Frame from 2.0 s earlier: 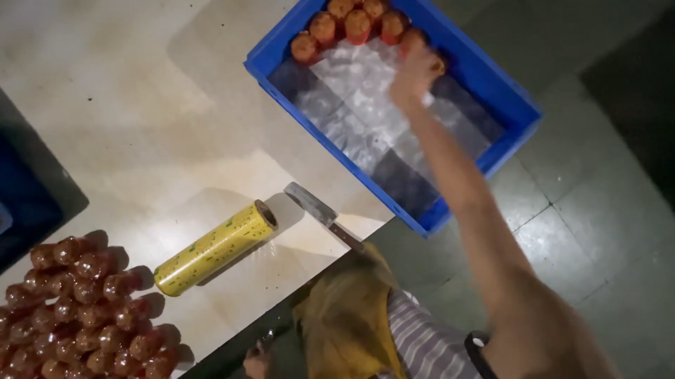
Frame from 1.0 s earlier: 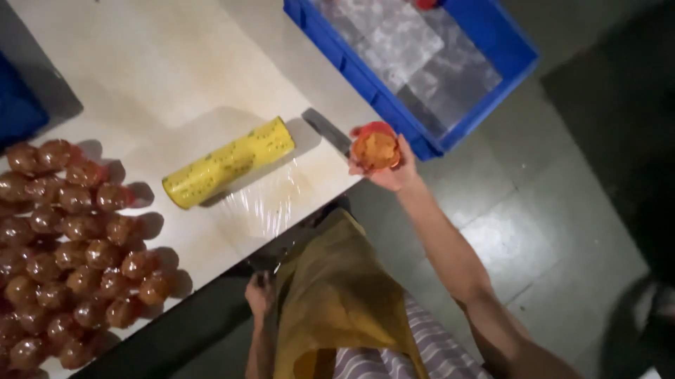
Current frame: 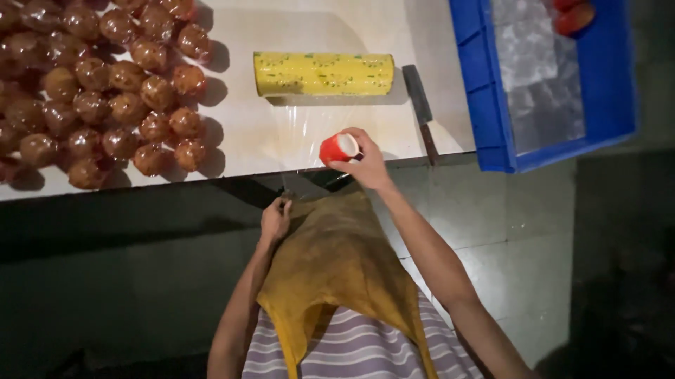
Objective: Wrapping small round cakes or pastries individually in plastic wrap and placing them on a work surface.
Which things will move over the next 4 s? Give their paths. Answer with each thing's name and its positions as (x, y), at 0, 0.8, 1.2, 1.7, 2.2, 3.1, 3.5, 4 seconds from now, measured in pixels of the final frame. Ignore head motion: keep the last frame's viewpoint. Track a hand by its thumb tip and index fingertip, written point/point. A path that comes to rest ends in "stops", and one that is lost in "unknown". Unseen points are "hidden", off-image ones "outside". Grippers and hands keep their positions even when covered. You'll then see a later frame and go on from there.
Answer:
cupcake in red paper cup: (337, 149) (330, 150) (327, 154) (329, 154) (329, 148) (328, 163) (333, 157) (339, 148)
left hand: (290, 203)/(288, 203) (336, 146)/(332, 141) (330, 155)/(331, 142) (333, 154)/(333, 141) (334, 154)/(332, 142) (333, 177)/(329, 150) (336, 176)/(326, 156) (346, 157)/(347, 138)
right hand: (332, 164)/(342, 134) (336, 168)/(337, 129) (356, 167)/(366, 153) (349, 179)/(346, 181) (324, 131)/(324, 141) (329, 136)/(336, 140) (330, 169)/(333, 148) (338, 151)/(347, 135)

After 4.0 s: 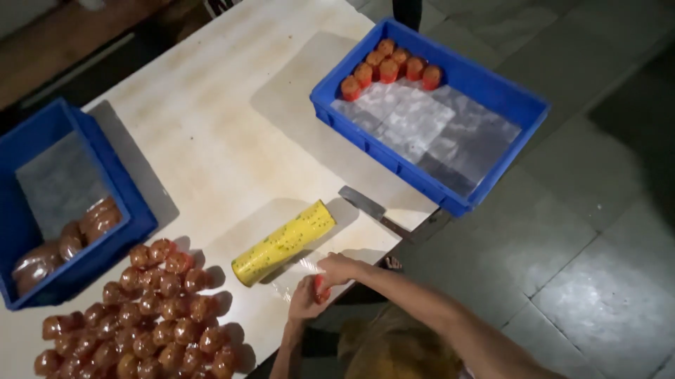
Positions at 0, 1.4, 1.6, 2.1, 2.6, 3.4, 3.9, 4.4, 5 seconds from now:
wooden-handled knife: (376, 212) (364, 217) (376, 210) (317, 253) (361, 229) (371, 205) stops
cupcake in red paper cup: (321, 286) (307, 294) (304, 290) (304, 290) (304, 290) (304, 290) (314, 285) (307, 291) (306, 308)
left hand: (328, 291)/(320, 276) (304, 289)/(295, 279) (273, 299)/(269, 288) (276, 299)/(256, 284) (274, 307)/(255, 288) (288, 317)/(274, 290) (320, 299)/(309, 281) (317, 303)/(306, 285) (295, 284)/(289, 280)
right hand: (320, 290)/(321, 272) (371, 241)/(365, 216) (377, 230)/(374, 214) (307, 260)/(298, 261) (360, 233)/(344, 233) (346, 250)/(351, 248) (335, 267)/(337, 271) (313, 313)/(303, 304) (299, 313)/(303, 293)

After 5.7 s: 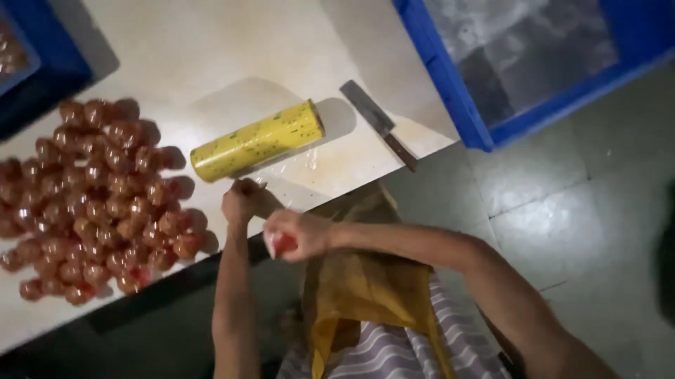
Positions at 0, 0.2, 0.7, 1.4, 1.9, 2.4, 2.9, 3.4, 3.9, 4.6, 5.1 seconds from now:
yellow plastic wrap roll: (256, 141) (256, 141) (256, 141) (256, 141) (256, 141) (256, 141) (256, 141) (256, 141) (252, 137) (236, 129) (176, 90)
cupcake in red paper cup: (282, 242) (289, 203) (165, 241) (78, 269) outside outside stops
plastic-wrapped brown cupcake: (187, 244) (187, 244) (187, 244) (187, 244) (187, 244) (187, 244) (154, 224) (155, 253) stops
plastic-wrapped brown cupcake: (161, 258) (161, 258) (161, 258) (161, 258) (161, 258) (161, 258) (125, 248) (135, 272) stops
plastic-wrapped brown cupcake: (131, 280) (131, 280) (131, 280) (131, 280) (131, 280) (131, 280) (72, 269) (88, 298) stops
left hand: (265, 185)/(254, 186) (258, 187)/(259, 191) (174, 237)/(157, 200) (104, 244)/(114, 225) outside outside (70, 271)/outside (129, 243)/(71, 228) (200, 183)/(178, 176) (230, 186)/(239, 191) (7, 101)/(41, 99)
right hand: (286, 258)/(266, 232) (283, 225)/(274, 192) (179, 266)/(145, 226) (67, 287)/(1, 278) (71, 254)/(48, 220) (117, 230)/(112, 203) (126, 243)/(110, 195) (208, 216)/(202, 200) (306, 140)/(311, 126) (287, 154)/(294, 167) (228, 17)/(236, 49)

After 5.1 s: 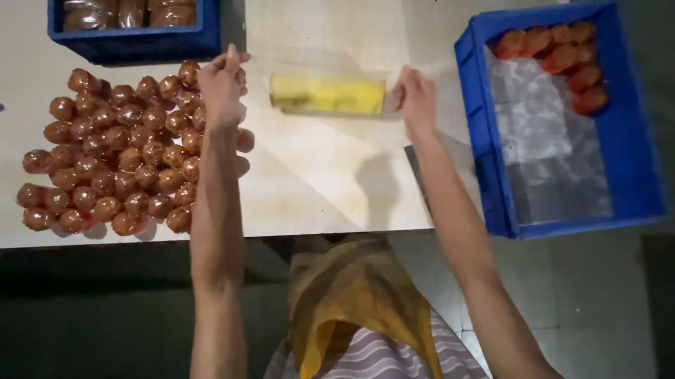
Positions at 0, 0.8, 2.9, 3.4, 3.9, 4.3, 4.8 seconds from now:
yellow plastic wrap roll: (327, 95) hidden (337, 145) stops
cupcake in red paper cup: (590, 101) (590, 101) (590, 138) (446, 253) (363, 288) (338, 305) (327, 275)
left hand: (233, 50)/(249, 59) (297, 246)/(297, 246) unknown
right hand: (407, 69)/(399, 90) (382, 242)/(383, 252) (598, 137)/(594, 121) (485, 252)/(420, 235) (397, 283)/(343, 273) (372, 299)/(320, 292) (351, 280)/(310, 268)

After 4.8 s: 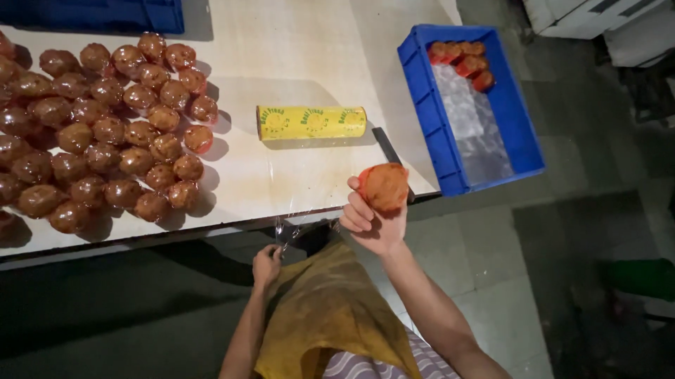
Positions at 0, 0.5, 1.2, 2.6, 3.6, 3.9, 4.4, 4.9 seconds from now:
wooden-handled knife: (390, 154) (390, 154) (390, 154) (390, 154) (390, 154) (390, 154) (390, 154) (377, 160)
cupcake in red paper cup: (383, 186) (383, 176) (308, 209) (311, 208) (301, 217) (300, 210) (300, 210) (293, 191)
left hand: (279, 247)/(280, 246) (273, 250)/(273, 250) (285, 241)/(281, 243) (318, 208)/(317, 199) (307, 230)/(298, 203) (303, 223)/(293, 204) (298, 213)/(304, 190) (304, 201)/(293, 171)
right hand: (406, 186)/(359, 188) (402, 170)/(362, 174) (304, 217)/(308, 194) (339, 243)/(335, 244) (294, 198)/(302, 208) (300, 219)/(301, 197) (297, 204)/(300, 193) (378, 188)/(381, 164)

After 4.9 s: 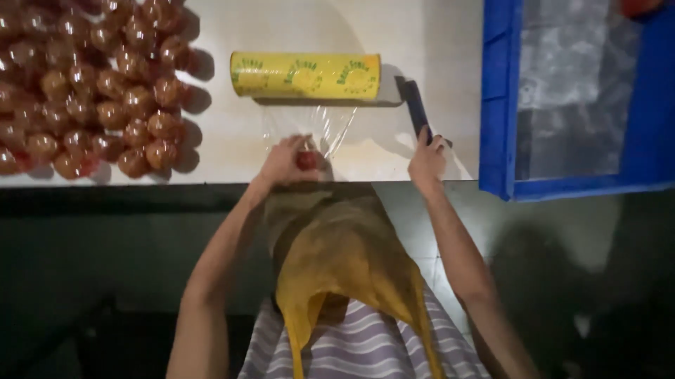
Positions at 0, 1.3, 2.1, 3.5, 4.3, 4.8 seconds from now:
wooden-handled knife: (421, 124) (434, 172) (429, 124) stops
cupcake in red paper cup: (308, 160) (316, 162) (317, 165) (272, 190) (275, 158) (135, 174)
left hand: (316, 176)/(308, 137) (283, 163)/(278, 129) (318, 184)/(320, 143) (290, 133)/(280, 130) (295, 172)/(278, 133) (90, 193)/(94, 110)
right hand: (418, 159)/(429, 126) (442, 176)/(443, 174) (341, 155)/(340, 161) (274, 193)/(271, 184) (270, 177)/(277, 139) (114, 209)/(78, 146)

